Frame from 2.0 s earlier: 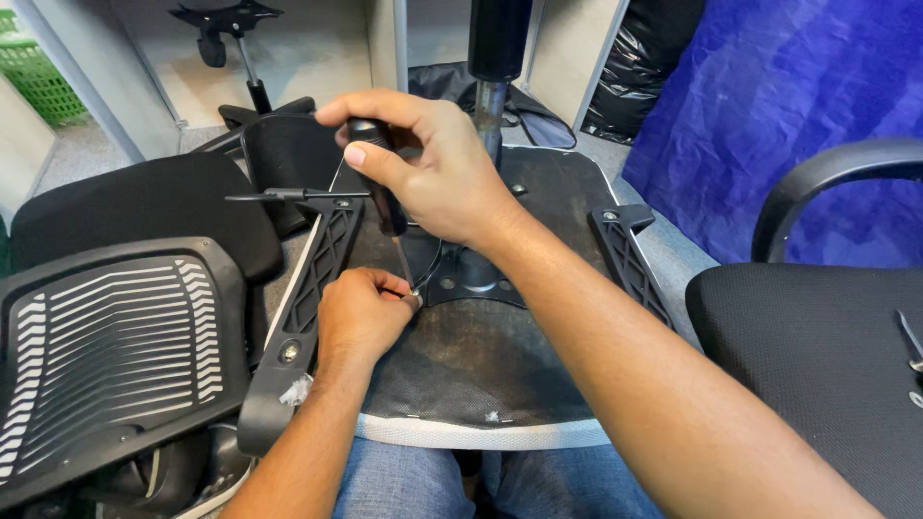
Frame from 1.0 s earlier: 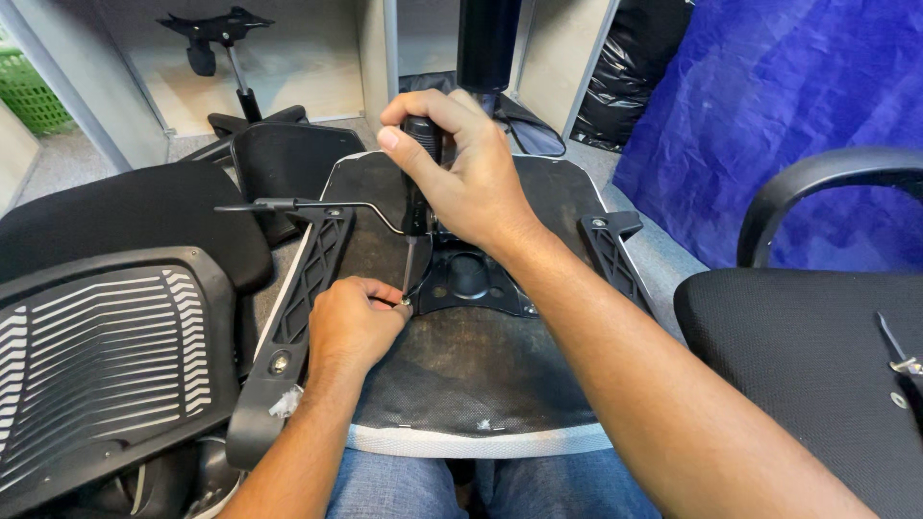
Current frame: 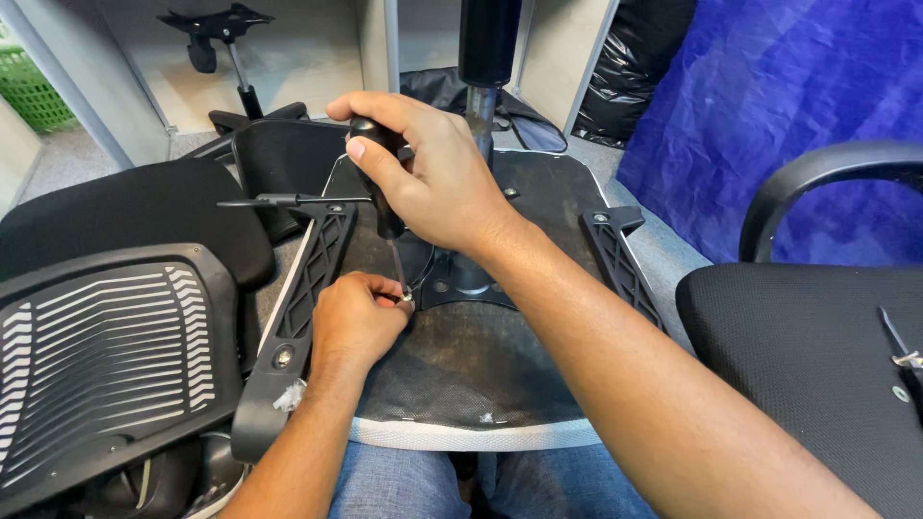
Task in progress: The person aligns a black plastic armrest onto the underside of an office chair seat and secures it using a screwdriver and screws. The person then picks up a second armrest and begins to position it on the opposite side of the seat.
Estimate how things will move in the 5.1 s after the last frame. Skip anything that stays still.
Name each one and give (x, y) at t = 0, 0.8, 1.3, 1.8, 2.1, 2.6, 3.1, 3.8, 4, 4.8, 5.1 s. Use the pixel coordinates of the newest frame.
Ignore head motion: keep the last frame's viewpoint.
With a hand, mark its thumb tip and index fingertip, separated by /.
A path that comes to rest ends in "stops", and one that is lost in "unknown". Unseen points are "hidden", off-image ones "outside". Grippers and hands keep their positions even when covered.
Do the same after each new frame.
left hand: (405, 306)/(396, 294) (403, 306)/(394, 298) (404, 306)/(397, 297) (406, 306)/(397, 297) (407, 306)/(399, 296) (406, 302)/(400, 294) (408, 296)/(402, 289) stops
right hand: (355, 143)/(339, 107) (358, 147)/(344, 117) (355, 132)/(330, 98) (351, 133)/(343, 98) (351, 141)/(315, 96) (378, 114)/(351, 85) (357, 150)/(337, 113) (348, 134)/(351, 107) (356, 123)/(333, 108) (363, 121)/(344, 84) (355, 138)/(357, 100)

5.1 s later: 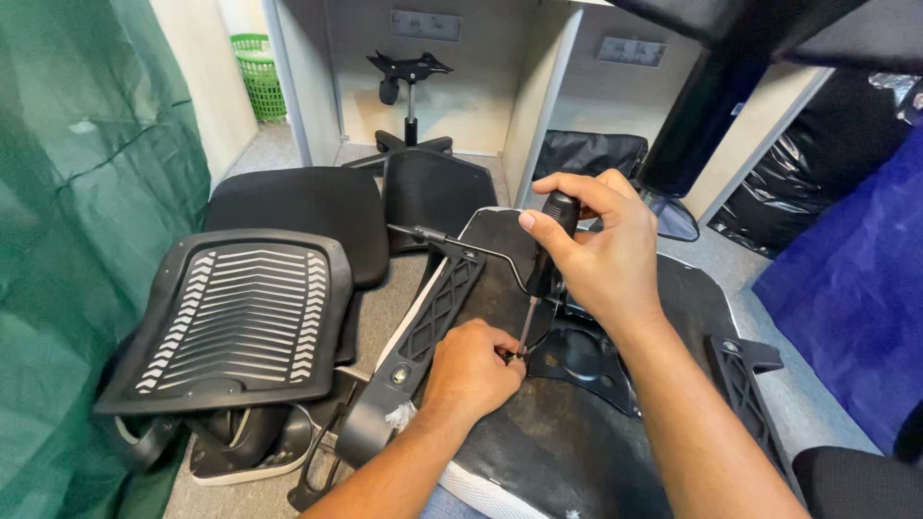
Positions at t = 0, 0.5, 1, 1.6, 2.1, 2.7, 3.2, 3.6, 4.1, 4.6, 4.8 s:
black-handled screwdriver: (542, 271) (542, 269) (554, 273) (551, 272) (549, 269) (545, 271) (552, 273) (561, 278) (561, 276) (559, 276) (568, 280)
right hand: (527, 216)/(541, 185) (530, 218)/(534, 185) (555, 220)/(553, 188) (552, 208)/(547, 186) (559, 199)/(545, 178) (550, 206)/(541, 177) (569, 201)/(548, 170) (559, 209)/(571, 183) (562, 210)/(573, 192) (580, 202)/(577, 171) (583, 209)/(595, 188)

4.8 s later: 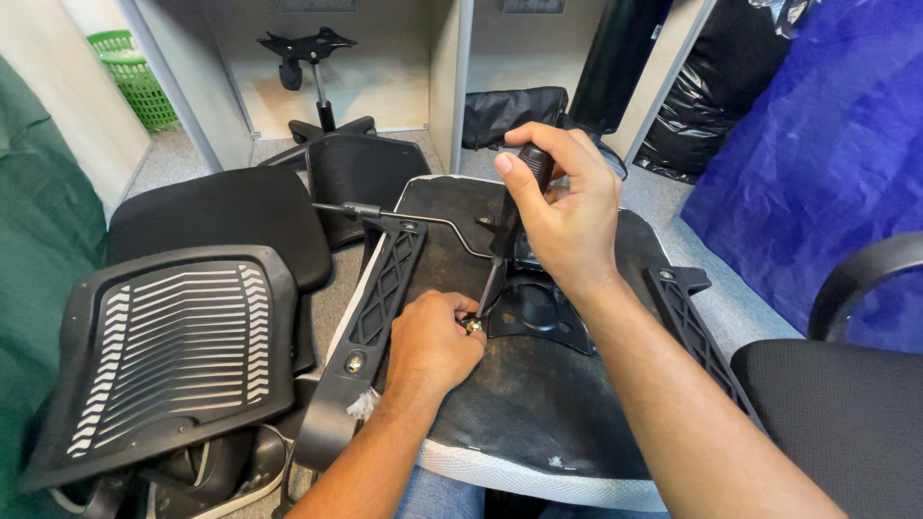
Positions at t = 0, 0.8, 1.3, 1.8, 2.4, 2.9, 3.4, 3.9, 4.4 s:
left hand: (477, 334)/(473, 309) (473, 327)/(473, 308) (473, 332)/(473, 314) (473, 330)/(473, 311) (470, 331)/(469, 310) (472, 331)/(472, 312) (489, 323)/(477, 313) (487, 319)/(479, 313) (491, 346)/(477, 314)
right hand: (507, 159)/(514, 137) (533, 160)/(519, 118) (512, 171)/(492, 134) (500, 164)/(498, 138) (493, 157)/(499, 148) (490, 165)/(497, 150) (491, 175)/(492, 142) (510, 166)/(504, 127) (520, 173)/(505, 124)

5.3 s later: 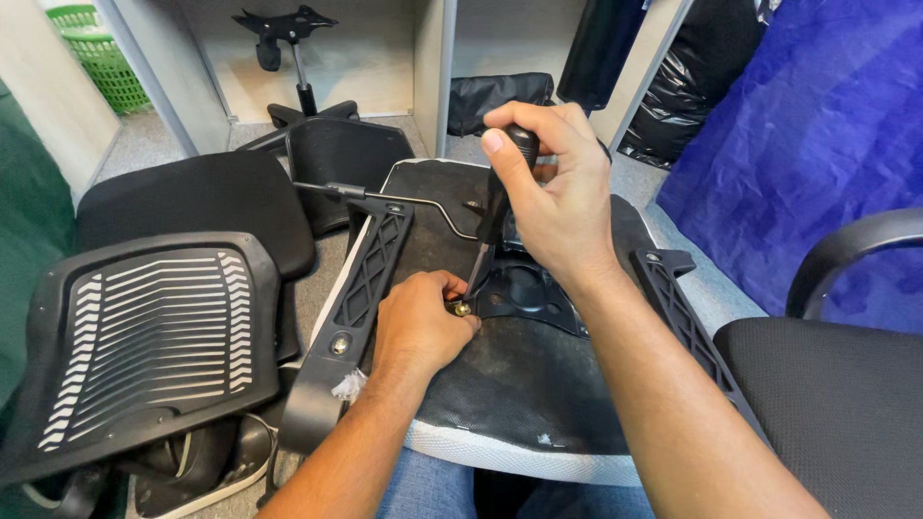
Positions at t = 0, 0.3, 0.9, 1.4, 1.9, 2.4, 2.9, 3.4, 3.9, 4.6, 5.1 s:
black-handled screwdriver: (493, 215) (480, 213) (487, 213) (487, 215) (483, 220) (494, 222) (501, 223) (495, 219) (496, 218) (468, 218) (474, 217)
left hand: (474, 324)/(461, 293) (474, 323)/(459, 296) (474, 321)/(458, 294) (471, 315)/(459, 292) (488, 325)/(459, 293) (484, 323)/(458, 296) (484, 324)/(461, 297) (482, 322)/(463, 295) (483, 314)/(463, 281) (485, 242)/(476, 210) (482, 230)/(484, 213)
right hand: (493, 144)/(492, 126) (482, 153)/(461, 113) (486, 149)/(477, 116) (500, 144)/(480, 110) (497, 132)/(471, 123) (493, 147)/(494, 132) (504, 153)/(503, 134) (512, 153)/(489, 118) (521, 156)/(498, 117) (457, 160)/(439, 110) (456, 154)/(448, 121)

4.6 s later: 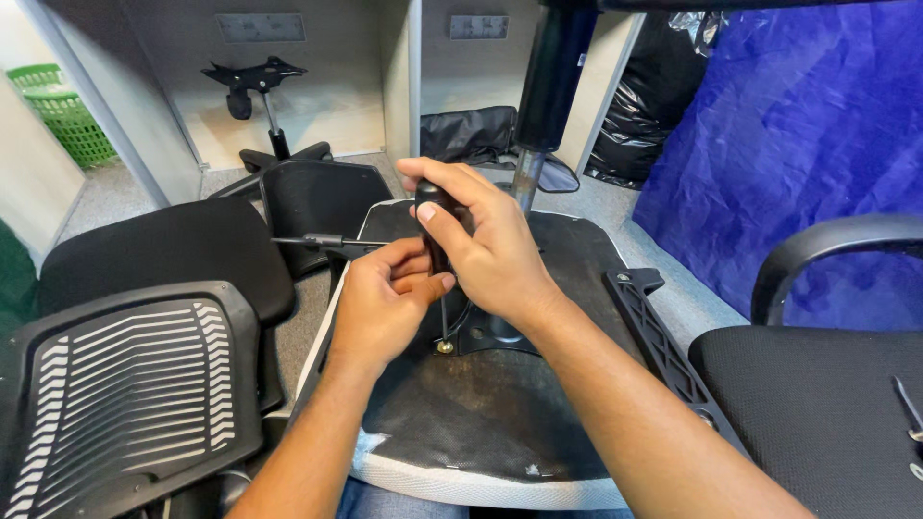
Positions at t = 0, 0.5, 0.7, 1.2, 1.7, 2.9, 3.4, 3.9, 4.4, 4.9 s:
black-handled screwdriver: (438, 257) (444, 255) (437, 250) (449, 246) (449, 247) (456, 250) (456, 250) (451, 250) (462, 252) (451, 249)
left hand: (457, 277)/(447, 247) (454, 266)/(456, 249) (442, 263)/(448, 239) (444, 259)/(445, 231) (462, 270)/(460, 243) (467, 271)/(460, 242) (472, 276)/(468, 238) (459, 265)/(466, 235) (472, 274)/(453, 246) (453, 266)/(458, 232)
right hand: (422, 205)/(402, 161) (420, 199)/(411, 169) (423, 210)/(411, 172) (443, 200)/(427, 164) (434, 193)/(426, 161) (433, 198)/(441, 168) (436, 196)/(436, 164) (458, 204)/(440, 158) (445, 206)/(455, 167) (461, 205)/(440, 159)

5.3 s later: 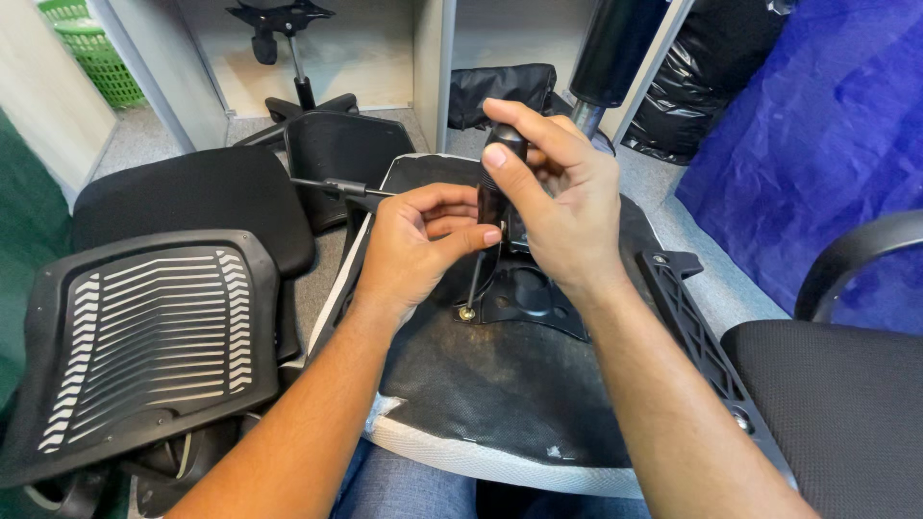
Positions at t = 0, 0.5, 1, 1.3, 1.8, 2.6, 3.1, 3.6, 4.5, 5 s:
left hand: (493, 235)/(488, 198) (507, 247)/(497, 203) (488, 229)/(491, 198) (513, 251)/(503, 211) (503, 231)/(514, 212) (520, 255)/(511, 203) (507, 244)/(516, 216) (498, 242)/(519, 220) (520, 243)/(524, 222) (518, 240)/(509, 215)
right hand: (492, 162)/(492, 110) (479, 167)/(496, 113) (508, 154)/(502, 103) (477, 159)/(497, 106) (486, 163)/(475, 105) (488, 169)/(519, 119) (508, 158)/(504, 110) (494, 185)/(492, 127) (506, 189)/(486, 116) (485, 182)/(483, 123)

